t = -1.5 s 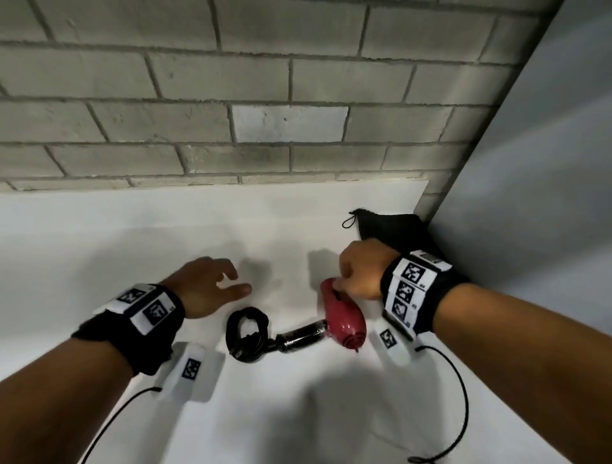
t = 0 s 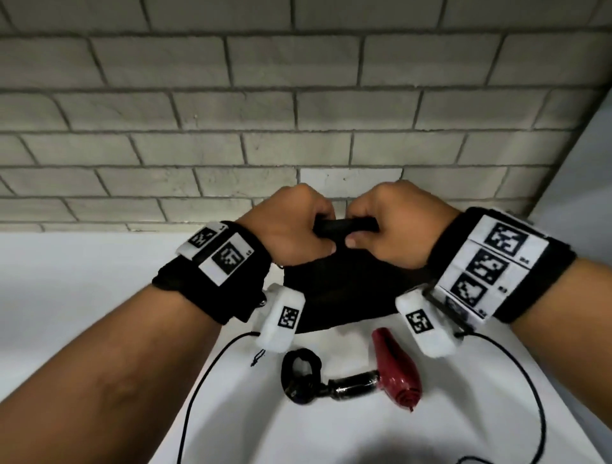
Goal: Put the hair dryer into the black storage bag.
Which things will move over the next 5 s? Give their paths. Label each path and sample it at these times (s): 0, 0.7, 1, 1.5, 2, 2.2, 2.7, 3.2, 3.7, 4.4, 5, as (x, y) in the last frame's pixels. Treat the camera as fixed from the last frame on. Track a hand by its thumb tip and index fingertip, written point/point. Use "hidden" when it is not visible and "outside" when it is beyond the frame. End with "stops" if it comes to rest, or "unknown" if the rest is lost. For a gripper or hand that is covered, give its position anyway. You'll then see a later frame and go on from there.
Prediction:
red hair dryer with coiled black cord: (382, 375) (382, 375) (382, 375) (382, 375) (382, 375) (390, 358) (388, 342) (385, 320) (387, 306) (342, 335) hidden
black drawstring storage bag: (342, 285) (317, 290) (297, 294) (263, 231) (290, 295) (287, 293) (299, 311) (302, 321) (297, 318) (286, 305) (312, 307)
left hand: (333, 243)/(330, 237) (318, 237)/(318, 227) (306, 226)/(315, 227) (221, 199)/(253, 193) (268, 294)/(293, 243) (272, 286)/(292, 243) (283, 308)/(308, 267) (285, 324)/(308, 288) (284, 328)/(306, 290) (297, 373)/(339, 312) (337, 396)/(380, 324)
right hand: (344, 245)/(348, 234) (291, 207)/(325, 244) (305, 223)/(309, 241) (309, 254)/(303, 265) (299, 348)/(315, 339) (306, 434)/(294, 366) (335, 401)/(371, 412) (401, 377)/(400, 324) (424, 376)/(413, 367) (378, 372)/(361, 364) (340, 355)/(342, 382)

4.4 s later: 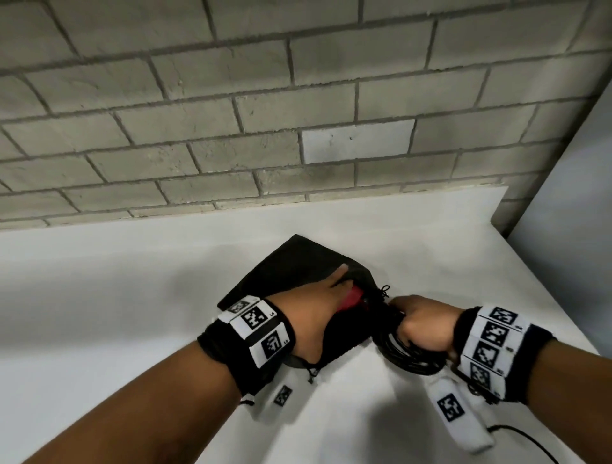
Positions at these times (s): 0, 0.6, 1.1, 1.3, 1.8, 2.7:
black drawstring storage bag: (301, 277) (329, 278) (329, 282) (335, 283) (355, 286) (539, 293)
left hand: (319, 344)/(357, 280) (362, 365)/(401, 289) (335, 360)/(393, 302) (315, 367)/(351, 357) (288, 316)/(296, 313) (449, 222)/(448, 215)
right hand: (402, 338)/(384, 330) (361, 324)/(366, 350) (377, 339)/(379, 356) (414, 325)/(407, 316) (409, 251)/(419, 258) (608, 203)/outside

